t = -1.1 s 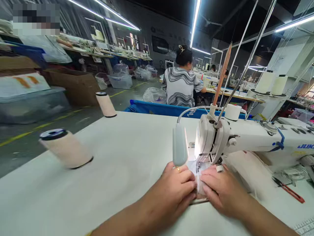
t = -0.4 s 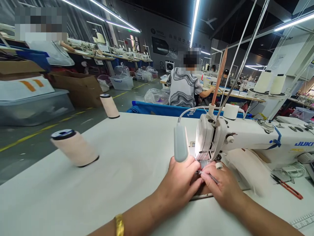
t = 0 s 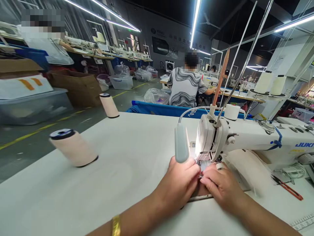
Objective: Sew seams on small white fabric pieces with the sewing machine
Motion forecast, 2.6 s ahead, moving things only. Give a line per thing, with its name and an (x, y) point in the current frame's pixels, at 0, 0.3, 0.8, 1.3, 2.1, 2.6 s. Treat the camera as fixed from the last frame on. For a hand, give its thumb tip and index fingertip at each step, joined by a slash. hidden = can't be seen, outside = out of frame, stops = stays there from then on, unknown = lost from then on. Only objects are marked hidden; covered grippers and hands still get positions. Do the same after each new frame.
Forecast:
sheer white fabric piece: (202, 170) (200, 178) (200, 176) (200, 170) (194, 165) (190, 162)
left hand: (193, 172)/(196, 182) (194, 183)/(194, 197) (192, 182)/(196, 191) (191, 175)/(198, 181) (191, 157)/(189, 161) (190, 140)/(187, 143)
right hand: (204, 178)/(207, 188) (201, 192)/(206, 194) (204, 185)/(205, 190) (206, 179)/(204, 181) (205, 179)/(199, 175) (206, 179)/(197, 178)

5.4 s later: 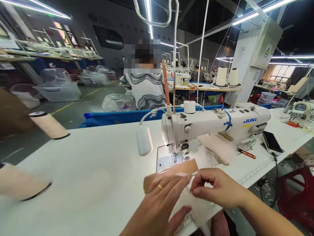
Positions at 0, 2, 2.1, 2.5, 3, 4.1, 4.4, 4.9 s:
sheer white fabric piece: (195, 200) (160, 219) (163, 221) (169, 195) stops
right hand: (192, 188)/(193, 190) (159, 220)/(163, 197) (154, 234)/(164, 200) (168, 189)/(177, 179) (167, 183)/(174, 178) (169, 182)/(173, 181) (168, 181)/(171, 177) (167, 188)/(174, 183)

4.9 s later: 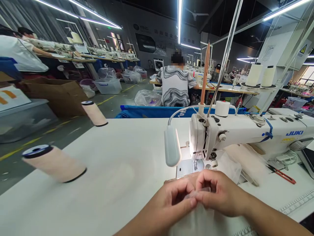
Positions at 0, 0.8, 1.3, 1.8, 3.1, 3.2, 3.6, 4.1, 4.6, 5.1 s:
sheer white fabric piece: (196, 212) (199, 199) (199, 193) (200, 188) (197, 172) (197, 172) (196, 188) (196, 188) (195, 180) (196, 181)
left hand: (202, 197)/(190, 210) (189, 183)/(196, 189) (189, 187)/(197, 185) (191, 185)/(199, 175) (189, 178)/(189, 184) (190, 177)/(190, 186) (192, 183)/(191, 199) (190, 183)/(195, 194) (188, 177)/(194, 185) (188, 181)/(193, 192)
right hand: (193, 202)/(200, 196) (200, 178)/(199, 179) (203, 178)/(199, 178) (204, 174)/(198, 170) (204, 166)/(204, 176) (204, 167)/(204, 177) (200, 185)/(208, 193) (201, 188)/(206, 193) (198, 185)/(199, 185) (200, 184)/(207, 191)

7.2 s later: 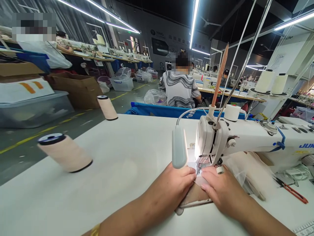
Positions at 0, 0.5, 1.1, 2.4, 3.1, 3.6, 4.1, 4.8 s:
sheer white fabric piece: (199, 178) (199, 178) (198, 175) (201, 189) (200, 185) (199, 180) (200, 173) (193, 216)
right hand: (204, 185)/(201, 182) (205, 185)/(201, 182) (206, 185)/(203, 183) (211, 188)/(206, 193) (210, 191)/(204, 196) (209, 190)/(204, 196) (211, 182)/(200, 178) (198, 202)/(185, 197)

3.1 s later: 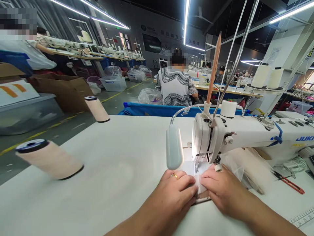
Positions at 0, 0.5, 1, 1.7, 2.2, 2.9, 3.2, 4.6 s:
sheer white fabric piece: (199, 184) (198, 178) (199, 171) (193, 214) (187, 193) (195, 193) (192, 195) (194, 199)
left hand: (190, 191)/(197, 198) (187, 188)/(193, 197) (189, 178)/(198, 183) (187, 190)/(181, 206) (172, 179)/(170, 177) (184, 187)/(185, 198) (188, 189)/(195, 181) (179, 185)/(197, 178)
right hand: (209, 188)/(203, 194) (208, 188)/(203, 193) (210, 179)/(199, 176) (198, 200)/(184, 196) (196, 224)/outside (195, 196)/(197, 195) (199, 189)/(203, 196) (197, 190)/(207, 203)

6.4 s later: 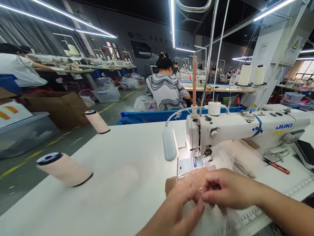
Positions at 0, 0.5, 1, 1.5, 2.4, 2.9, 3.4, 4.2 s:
sheer white fabric piece: (204, 210) (199, 195) (198, 188) (199, 185) (196, 177) (198, 175) (197, 181) (197, 179)
left hand: (200, 202)/(200, 211) (188, 179)/(190, 192) (189, 179)/(195, 183) (190, 178)/(197, 175) (184, 180)/(197, 175) (188, 172)/(191, 183) (187, 179)/(193, 186) (188, 177)/(194, 184)
right hand: (202, 205)/(207, 203) (197, 176)/(199, 176) (200, 178)/(198, 182) (201, 172)/(198, 175) (201, 181)/(203, 186) (198, 179)/(206, 186) (197, 199)/(206, 190) (203, 183)/(205, 187)

